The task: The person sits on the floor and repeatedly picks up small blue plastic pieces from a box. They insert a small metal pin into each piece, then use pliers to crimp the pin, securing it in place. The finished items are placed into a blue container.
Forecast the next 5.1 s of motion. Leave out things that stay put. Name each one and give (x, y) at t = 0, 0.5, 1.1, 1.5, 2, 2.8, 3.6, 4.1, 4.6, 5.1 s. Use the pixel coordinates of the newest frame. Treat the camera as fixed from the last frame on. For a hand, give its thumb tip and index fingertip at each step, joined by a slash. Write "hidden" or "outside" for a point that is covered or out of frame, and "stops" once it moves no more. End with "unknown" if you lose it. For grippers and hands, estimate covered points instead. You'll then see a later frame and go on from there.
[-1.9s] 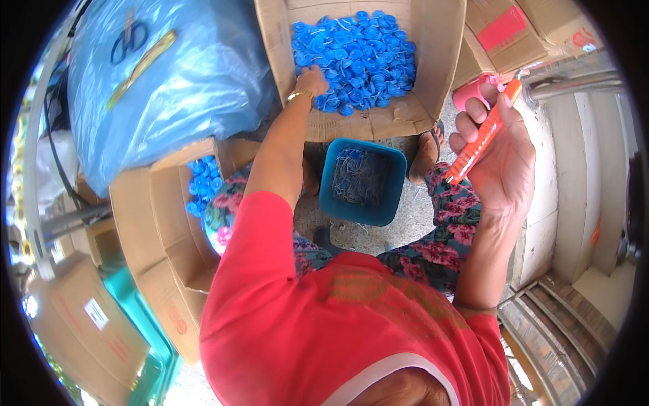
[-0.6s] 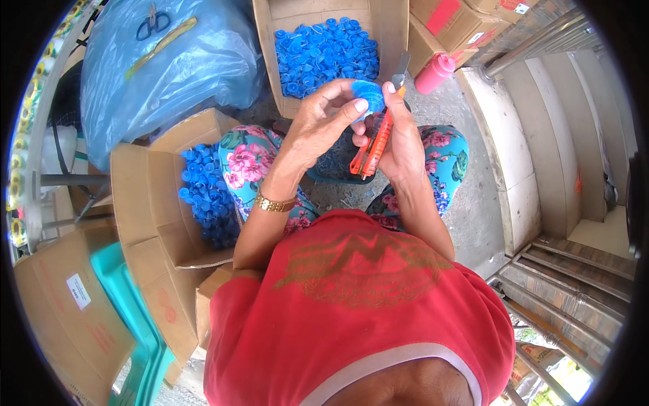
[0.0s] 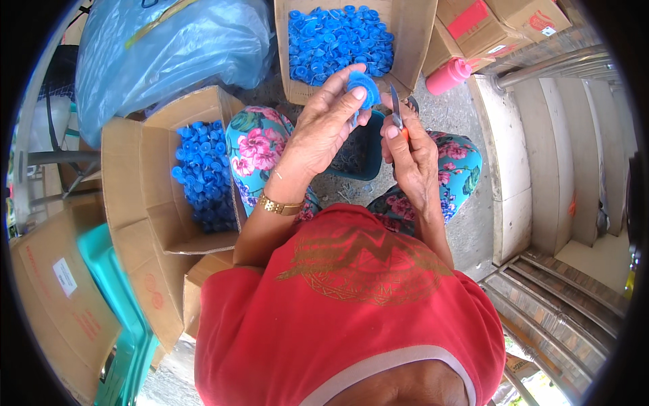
orange-handled knife: (400, 122) (396, 129) (395, 128) (391, 130) (393, 128) (386, 134) (390, 137) (391, 135) (394, 142) (390, 127)
large blue plastic cap: (362, 90) (368, 98) (371, 97) (371, 111) (372, 102) (359, 106) (364, 116) (362, 113) (363, 105) (363, 122)
left hand: (357, 85)/(366, 69) (361, 92)/(374, 81) (365, 88)/(382, 77) (372, 108)/(386, 88) (363, 101)/(375, 82) (374, 104)/(377, 79) (364, 121)/(373, 92) (357, 123)/(367, 90) (372, 121)/(375, 73) (370, 145)/(372, 95)
right hand: (392, 124)/(390, 96) (385, 132)/(389, 96) (387, 132)/(389, 96) (387, 139)/(385, 105) (386, 134)/(392, 96) (378, 141)/(384, 103) (378, 144)/(385, 111) (378, 143)/(386, 113) (378, 148)/(391, 98) (373, 144)/(383, 100)

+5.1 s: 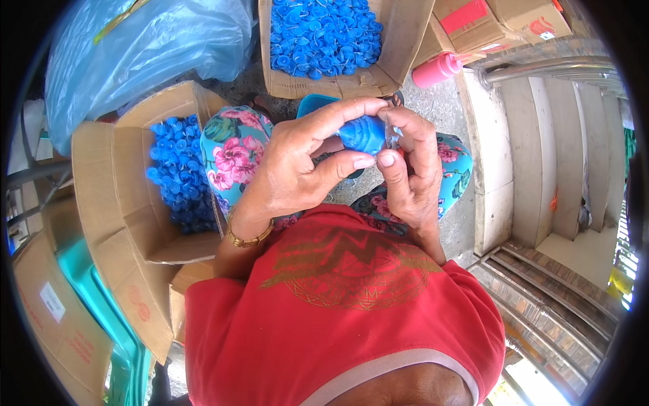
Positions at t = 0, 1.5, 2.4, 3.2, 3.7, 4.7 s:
orange-handled knife: (391, 140) (391, 146) (380, 119) (378, 153) (374, 152) (378, 147)
large blue plastic cap: (363, 134) (375, 111) (364, 131) (356, 107) (348, 116) (361, 136)
left hand: (370, 161)/(374, 102) (379, 132)/(376, 86) (362, 143)/(358, 101) (330, 98)/(354, 82) (326, 102)/(348, 97) (345, 101)/(362, 118)
right hand: (372, 158)/(385, 109) (386, 155)/(396, 102) (392, 133)/(378, 119) (358, 160)/(383, 110) (359, 157)/(369, 117) (369, 156)/(376, 126)

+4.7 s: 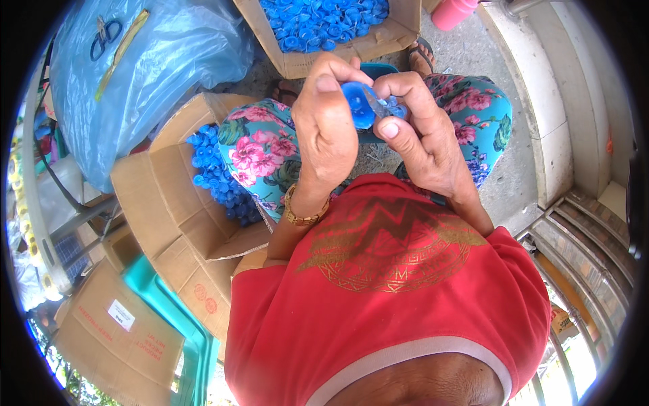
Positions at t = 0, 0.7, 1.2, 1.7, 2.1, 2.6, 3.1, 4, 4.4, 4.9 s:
orange-handled knife: (385, 110) (388, 106) (375, 125) (397, 143) (416, 139) (419, 139) (424, 138) (381, 98) (510, 39) (417, 114)
large blue plastic cap: (358, 105) (351, 88) (356, 97) (360, 88) (372, 80) (377, 85) (359, 90) (354, 114) (352, 112) (263, 96)
left hand: (321, 74)/(358, 83) (315, 55)/(374, 72) (328, 60)/(361, 75) (331, 62)/(367, 73) (369, 79)/(378, 47) (389, 103)/(379, 52) (373, 108)/(365, 58) (368, 108)/(378, 82) (381, 112)/(353, 100) (306, 78)/(267, 82)
right hand: (376, 123)/(377, 87) (384, 115)/(385, 61) (367, 134)/(363, 75) (388, 108)/(367, 76) (433, 95)/(380, 82) (421, 102)/(391, 62) (420, 101)/(386, 67) (388, 110)/(381, 59) (507, 50)/(512, 12) (441, 54)/(379, 58)

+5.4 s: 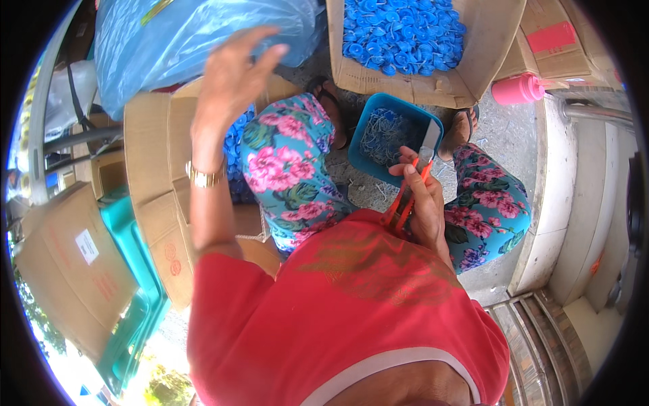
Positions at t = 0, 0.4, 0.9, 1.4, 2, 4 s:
orange-handled knife: (416, 175) (429, 178) (429, 171) (442, 190) (440, 199) (508, 174)
small blue plastic piece with stem: hidden hidden (388, 66) (432, 130) (417, 143) (389, 148)
left hand: (285, 54)/(278, 36) (374, 48)/(369, 46) (399, 61)/(396, 68) (441, 147)/(458, 106) (418, 169)/(452, 120) (410, 171)/(398, 145)
right hand: (408, 168)/(401, 158) (423, 165)/(408, 163) (424, 163)/(412, 154) (466, 189)/(440, 137) (465, 198)/(434, 142) (513, 177)/(533, 147)

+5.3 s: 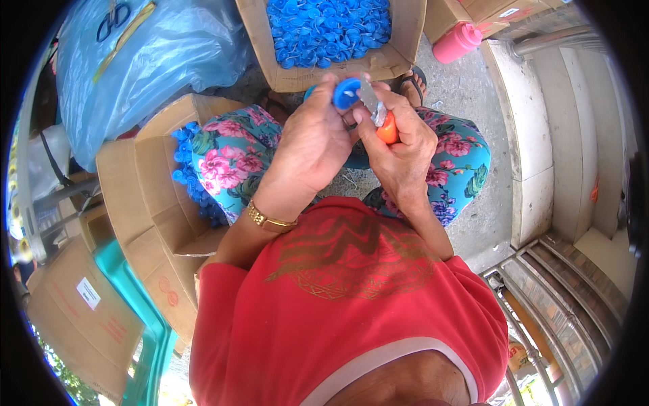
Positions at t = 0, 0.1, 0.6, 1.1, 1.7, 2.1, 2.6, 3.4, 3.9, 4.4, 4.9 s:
orange-handled knife: (383, 122) (385, 121) (389, 122) (385, 119) (332, 136) (316, 126) (267, 154) (276, 168) (277, 159) (277, 154) (284, 161)
dark blue-handled scissors: (113, 19) (113, 19) (113, 19) (113, 19) (113, 19) (117, 26) (162, 50) (332, 168) (354, 177) (340, 176) (360, 169)
small blue plastic piece with stem: (346, 93) (352, 98) (343, 109) (323, 124) (301, 119) (287, 116) (272, 113) (272, 123) (292, 128) (284, 124) (297, 128)
left hand: (326, 74)/(362, 78) (332, 77)/(366, 79) (341, 115)/(359, 95) (312, 121)/(335, 103) (317, 117)/(338, 109) (294, 117)/(313, 102) (247, 119)/(275, 93) (253, 140)/(279, 103) (272, 131)/(294, 104) (263, 128)/(284, 98) (276, 129)/(298, 103)
right hand: (358, 115)/(369, 92) (359, 114)/(371, 93) (352, 118)/(358, 112) (399, 80)/(370, 99) (274, 69)/(291, 73) (117, 13)/(129, 0) outside (325, 191)/(347, 157) (325, 193)/(349, 169) (322, 198)/(347, 170) (330, 185)/(349, 166)

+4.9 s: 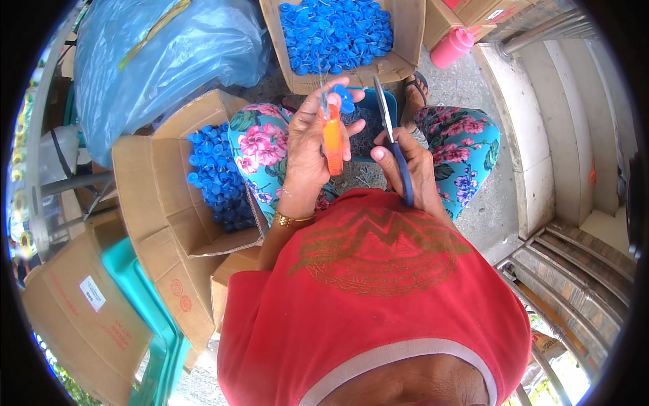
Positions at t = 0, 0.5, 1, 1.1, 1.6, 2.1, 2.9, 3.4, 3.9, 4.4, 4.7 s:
orange-handled knife: (331, 130) (148, 197) (253, 118) (257, 111) (301, 87) (430, 81) (419, 84) (413, 111) (400, 119) (398, 94) (382, 92)
dark blue-handled scissors: (392, 142) (393, 131) outside outside outside (161, 2) (161, 2) (161, 2) (161, 2) hidden hidden
small blue plastic piece with stem: (343, 99) (152, 178) hidden hidden hidden hidden hidden hidden hidden hidden hidden
small blue plastic piece with stem: hidden hidden hidden hidden hidden hidden (356, 38) (362, 78) (358, 80) (361, 94) (355, 89)
left hand: (326, 98)/(340, 81) (126, 191)/(123, 182) (236, 88)/(259, 68) (240, 87)/(263, 68) (290, 78)/(293, 69) (323, 68)/(317, 68) (340, 23)/(346, 28) (370, 57)/(377, 57) (368, 57)/(382, 53) (373, 65)/(372, 59) (372, 82)/(374, 62)
right hand: (369, 156)/(381, 143) (383, 150)/(396, 122) (163, 3)/outside outside (295, 61)/(283, 53) (423, 75)/(412, 72) (412, 87)/(411, 68) (418, 84)/(393, 76) (408, 91)/(376, 72) (389, 104)/(377, 78) (388, 106)/(376, 74)

